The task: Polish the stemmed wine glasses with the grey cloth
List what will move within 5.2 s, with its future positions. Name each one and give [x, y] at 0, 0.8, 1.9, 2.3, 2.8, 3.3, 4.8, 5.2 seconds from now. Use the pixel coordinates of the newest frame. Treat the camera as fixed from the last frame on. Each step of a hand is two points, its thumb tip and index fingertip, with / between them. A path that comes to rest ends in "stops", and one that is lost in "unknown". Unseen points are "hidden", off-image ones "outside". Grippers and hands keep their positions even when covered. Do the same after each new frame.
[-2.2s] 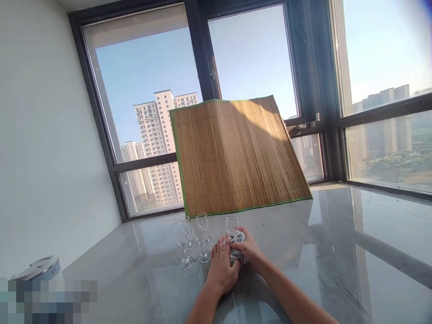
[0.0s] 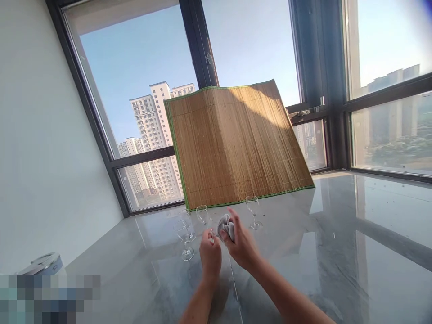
grey cloth: [226, 228] [236, 223] [237, 229] [240, 225] [235, 230] [230, 226] [243, 225] [235, 233]
stemmed wine glass: [215, 230] [226, 236] [221, 229] [223, 227] [223, 227] [227, 238] [230, 236] [220, 227]
left hand: [213, 237]/[213, 230] [220, 244]/[225, 236] [221, 238]/[221, 236] [225, 237]/[224, 241] [222, 238]/[221, 237] [220, 244]/[225, 242] [219, 242]/[226, 236] [219, 237]/[219, 230]
right hand: [224, 230]/[227, 208] [245, 230]/[236, 206] [237, 231]/[234, 216] [231, 222]/[238, 212] [230, 234]/[233, 218] [238, 235]/[229, 216] [243, 229]/[242, 213] [231, 236]/[232, 215]

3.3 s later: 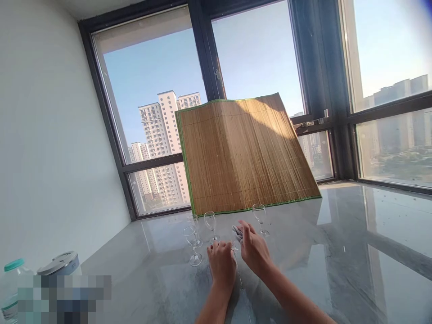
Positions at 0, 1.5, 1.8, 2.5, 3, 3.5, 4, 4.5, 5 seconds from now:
grey cloth: [238, 232] [251, 233] [243, 240] [247, 259] [231, 247] [224, 265] [233, 256] [243, 243] [246, 237]
stemmed wine glass: [236, 245] [239, 242] [229, 234] hidden hidden [267, 230] stops
stemmed wine glass: [193, 245] [193, 245] [193, 245] [193, 245] [193, 245] [193, 245] [192, 241] [191, 238] [192, 236]
left hand: [229, 251]/[233, 248] [227, 248]/[234, 243] [227, 243]/[227, 237] unknown
right hand: [246, 242]/[237, 223] [251, 236]/[249, 220] [240, 243]/[240, 222] [250, 265]/[257, 237] [235, 257]/[226, 229] [232, 273]/[218, 246] [238, 262]/[228, 243] [247, 245]/[242, 227] [250, 240]/[244, 224]

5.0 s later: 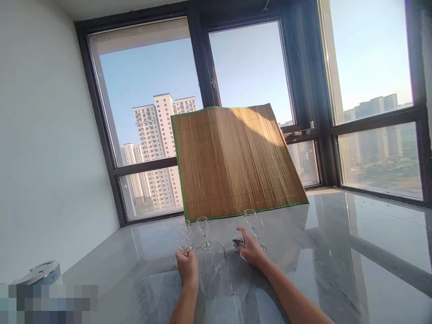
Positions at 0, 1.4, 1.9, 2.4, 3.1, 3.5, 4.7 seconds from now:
grey cloth: [238, 243] [229, 245] [233, 240] [228, 248] [217, 264] [215, 264] [220, 250]
stemmed wine glass: [184, 242] [221, 245] [208, 238] [233, 223] stops
stemmed wine glass: [187, 229] [187, 229] [187, 229] [187, 229] [187, 229] [186, 233] [213, 246]
left hand: [188, 250]/[185, 247] [212, 258]/[214, 245] [208, 249]/[206, 242] [208, 246]/[206, 237] [190, 247]/[179, 237] [192, 246]/[188, 237] [207, 245]/[208, 240]
right hand: [242, 246]/[236, 229] [230, 250]/[226, 231] [233, 244]/[232, 224] [231, 255]/[225, 234] [228, 274]/[211, 251] [224, 271]/[210, 251] [226, 256]/[217, 231]

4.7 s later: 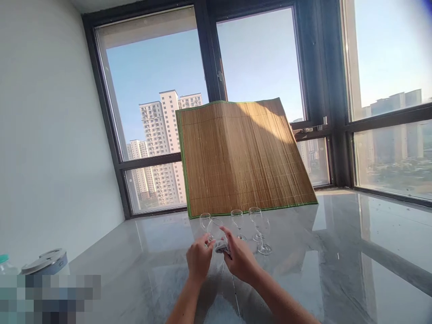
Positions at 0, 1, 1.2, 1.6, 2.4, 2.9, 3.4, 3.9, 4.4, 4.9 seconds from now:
grey cloth: [222, 247] [233, 239] [236, 234] [233, 235] [228, 263] [236, 256] [239, 251] [237, 251] [223, 249] [236, 237]
stemmed wine glass: [216, 243] [225, 240] [226, 237] [228, 240] [244, 233] stops
stemmed wine glass: [206, 224] [206, 224] [206, 224] [206, 224] [206, 224] [206, 224] [205, 232] [209, 233] [217, 247] [223, 242]
left hand: [210, 241]/[210, 236] [214, 246]/[220, 242] [218, 248]/[222, 244] [229, 251]/[229, 253] [203, 242]/[206, 236] [215, 246]/[216, 249] [206, 237]/[199, 231] [211, 240]/[209, 240] [210, 246]/[218, 243] [214, 239]/[218, 238]
right hand: [228, 253]/[220, 228] [234, 245]/[229, 226] [235, 238]/[234, 222] [234, 240]/[233, 224] [236, 267]/[222, 253] [246, 260]/[237, 250] [249, 256]/[239, 247] [245, 257]/[235, 244] [231, 255]/[219, 244] [241, 243]/[233, 228]

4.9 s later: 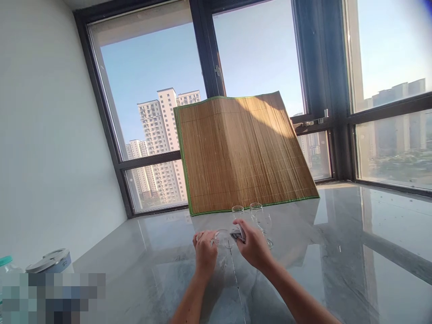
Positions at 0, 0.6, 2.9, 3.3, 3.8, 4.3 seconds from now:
grey cloth: [238, 233] [239, 230] [252, 235] [281, 204] [283, 214] [280, 215]
stemmed wine glass: [225, 238] [226, 233] hidden [257, 245] stops
right hand: [242, 238]/[234, 224] [243, 235]/[235, 223] [252, 242]/[259, 224] [274, 206]/[288, 188] [282, 217]/[283, 207] [280, 217]/[279, 211]

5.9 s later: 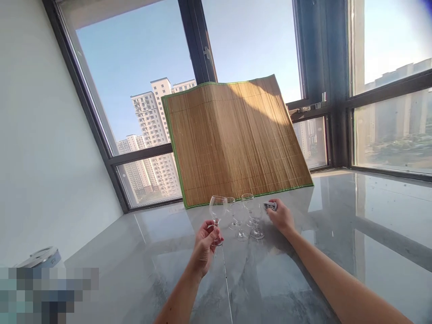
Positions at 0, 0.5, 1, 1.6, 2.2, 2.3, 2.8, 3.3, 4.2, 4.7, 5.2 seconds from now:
stemmed wine glass: [240, 221] [240, 221] [240, 221] [240, 221] [240, 221] [240, 221] [240, 221] [241, 224] [179, 224] [182, 227] [186, 230]
stemmed wine glass: [217, 213] [208, 217] [196, 223] [190, 221] [194, 220] stops
left hand: [220, 228]/[217, 225] [214, 226]/[212, 224] [198, 230]/[197, 230] [193, 231]/[190, 230] [233, 238]/[232, 236] [232, 232]/[230, 231] [236, 237]/[235, 222] [243, 242]/[244, 234] [191, 228]/[191, 230] unknown

